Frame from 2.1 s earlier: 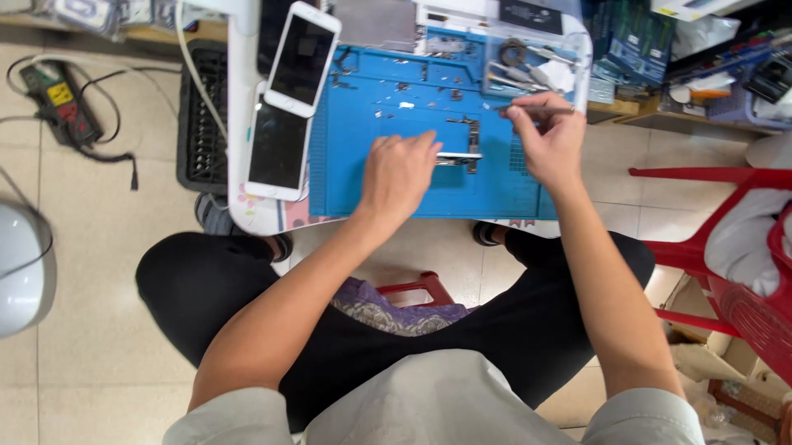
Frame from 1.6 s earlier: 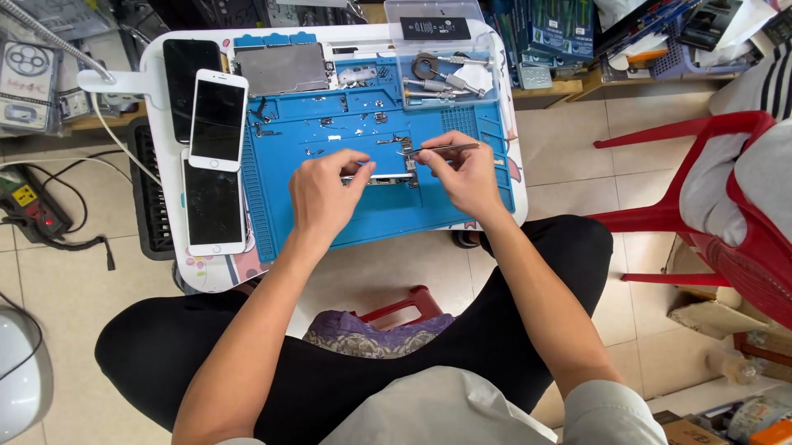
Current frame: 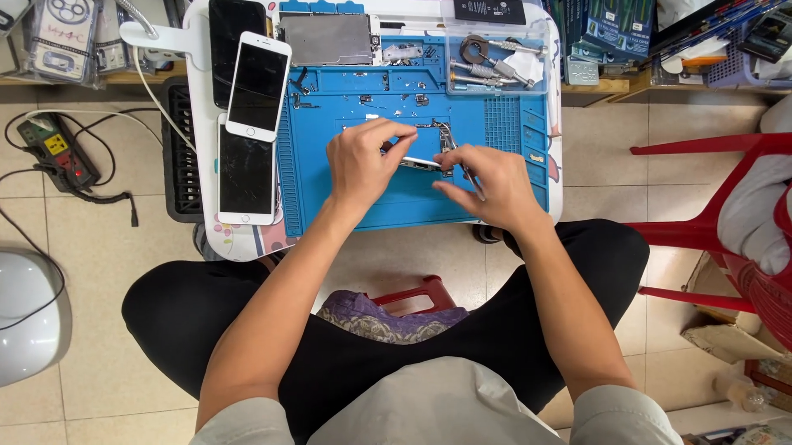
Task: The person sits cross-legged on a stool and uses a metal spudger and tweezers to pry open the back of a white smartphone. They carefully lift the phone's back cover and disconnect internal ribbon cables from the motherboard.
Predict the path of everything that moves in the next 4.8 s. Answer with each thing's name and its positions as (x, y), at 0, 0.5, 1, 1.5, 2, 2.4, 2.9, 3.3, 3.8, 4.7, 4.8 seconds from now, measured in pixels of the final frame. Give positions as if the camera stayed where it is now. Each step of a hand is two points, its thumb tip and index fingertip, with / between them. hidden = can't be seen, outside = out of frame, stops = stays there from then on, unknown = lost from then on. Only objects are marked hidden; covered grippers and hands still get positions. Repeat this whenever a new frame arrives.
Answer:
curved metal tweezers: (468, 171) (460, 146) (445, 150) (478, 128) (465, 134) (458, 140) (459, 137) (462, 135) (461, 130) (456, 125) (457, 124)
right hand: (443, 173)/(444, 167) (438, 144)/(440, 154) (430, 147)/(427, 154) (473, 119)/(453, 114) (434, 134)/(434, 127) (428, 137)/(427, 133) (428, 136)/(426, 132) (429, 134)/(427, 132) (430, 133)/(428, 133) (425, 133)/(422, 137) (426, 133)/(422, 137)

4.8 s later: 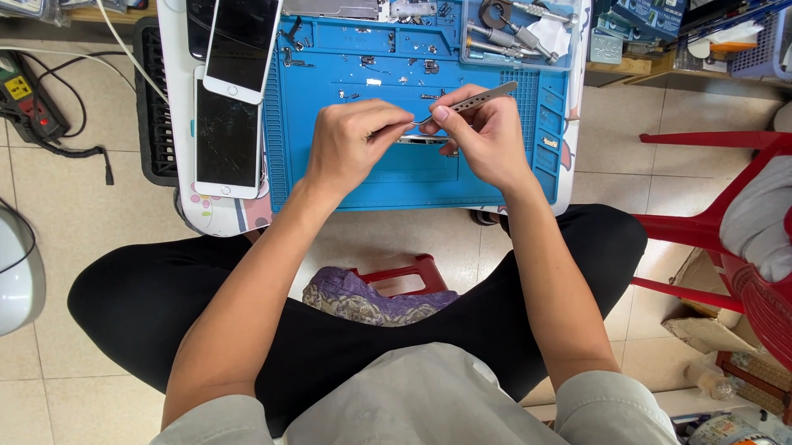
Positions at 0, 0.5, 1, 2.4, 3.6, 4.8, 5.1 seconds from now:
curved metal tweezers: (470, 103) (474, 104) (460, 158) (422, 155) (529, 130) (533, 135) (531, 117)
left hand: (403, 112)/(415, 122) (411, 123)/(411, 81) (382, 138)/(393, 112) (377, 141)/(383, 129) (377, 137)/(375, 138) stops
right hand: (433, 111)/(429, 114) (442, 107)/(438, 110) (438, 153)/(435, 150) (408, 147)/(407, 149) (527, 138)/(524, 119) (530, 141)/(524, 138) (529, 121)/(521, 120)

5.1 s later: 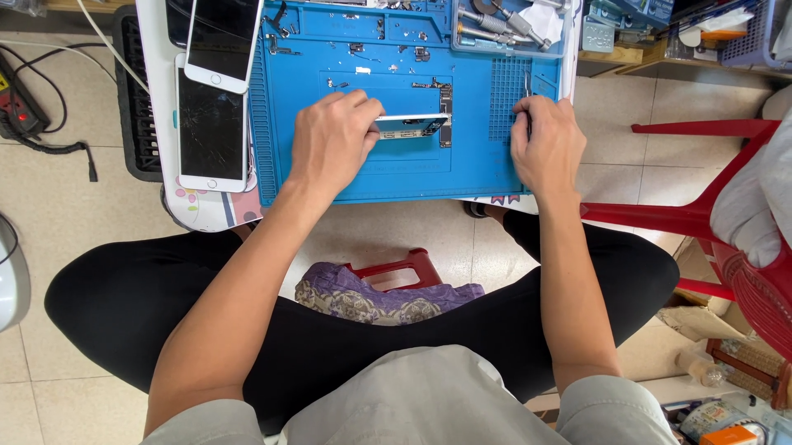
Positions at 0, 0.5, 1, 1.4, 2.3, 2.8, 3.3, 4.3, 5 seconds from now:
curved metal tweezers: (528, 109) (526, 98) (526, 97) (523, 99) (513, 104) stops
gray precision screwdriver: (521, 25) (521, 25) (521, 25) (521, 25) (521, 12) (497, 79) (409, 130) stops
right hand: (525, 113)/(517, 112) (526, 104)/(519, 105) (526, 105)/(519, 103) (525, 106)/(527, 91) (539, 19)/(543, 18) (515, 60)/(510, 61) (418, 120)/(416, 123) (410, 126)/(415, 126) (407, 126)/(412, 126)

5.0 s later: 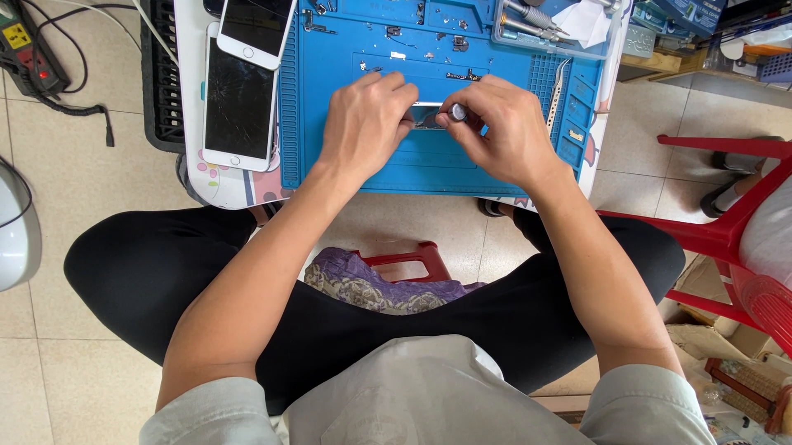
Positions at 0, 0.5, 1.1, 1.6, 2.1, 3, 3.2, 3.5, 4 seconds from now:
gray precision screwdriver: (441, 116) (438, 114) (425, 112) (422, 111) (417, 109) (424, 100) stops
left hand: (408, 121)/(400, 116) (406, 118)/(403, 111) (406, 119)/(400, 109) (405, 119)/(400, 107) (404, 119)/(399, 108) (410, 119)/(399, 87) (412, 122)/(403, 79) (411, 120)/(402, 75) (410, 120)/(397, 87)
right hand: (441, 114)/(446, 116) (437, 106)/(433, 103) (426, 100)/(418, 90) (424, 101)/(416, 85) (419, 99)/(412, 83) (430, 83)/(423, 74) (438, 81)/(423, 65) (429, 73)/(424, 69) (428, 74)/(417, 71)

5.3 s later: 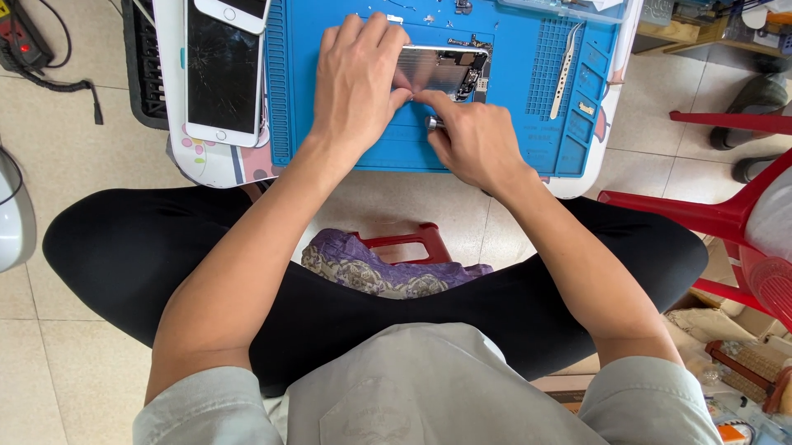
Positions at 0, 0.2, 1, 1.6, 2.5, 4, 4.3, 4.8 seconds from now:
gray precision screwdriver: (441, 122) (445, 119) (452, 97) (445, 90) (425, 76) stops
left hand: (410, 95)/(399, 50) (410, 95)/(400, 51) (400, 87)/(395, 73) (401, 88)/(394, 72) (399, 89)/(393, 69) (405, 92)/(394, 63) (402, 90)/(395, 63) (393, 85)/(392, 59)
right hand: (442, 124)/(419, 98) (447, 121)/(423, 98) (446, 90)/(453, 96) (437, 83)/(446, 88) (430, 58)/(424, 49) (439, 62)/(426, 53) (431, 64)/(422, 55) (415, 50)/(421, 44)

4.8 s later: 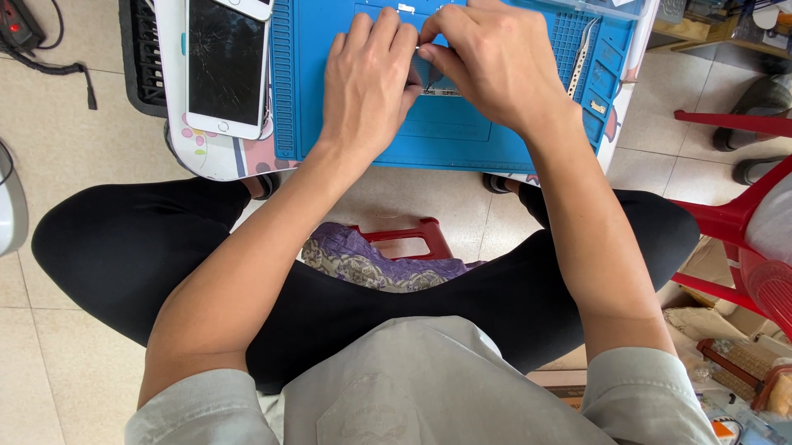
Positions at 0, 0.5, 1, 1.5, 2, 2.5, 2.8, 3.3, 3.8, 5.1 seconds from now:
white opened smartphone assembly: (429, 72) (428, 70) (431, 74) (430, 74) (439, 75) (439, 73) (437, 72) (437, 75) (438, 83) (444, 89)
gray precision screwdriver: (437, 67) (437, 65) (439, 67) (434, 67) (579, 20) outside outside outside stops
left hand: (402, 76)/(403, 49) (409, 83)/(402, 51) (413, 84)/(404, 54) (404, 76)/(403, 57) (409, 74)/(405, 61) (424, 80)/(407, 52) (421, 82)/(408, 59) (413, 85)/(407, 55) (377, 73)/(396, 73) (433, 90)/(419, 65)
right hand: (429, 41)/(435, 34) (439, 36)/(429, 25) (448, 44)/(435, 35) (432, 42)/(436, 46) outside/(591, 10) outside outside (508, 47)/(509, 35) (477, 79)/(474, 74) (478, 85)/(478, 85)

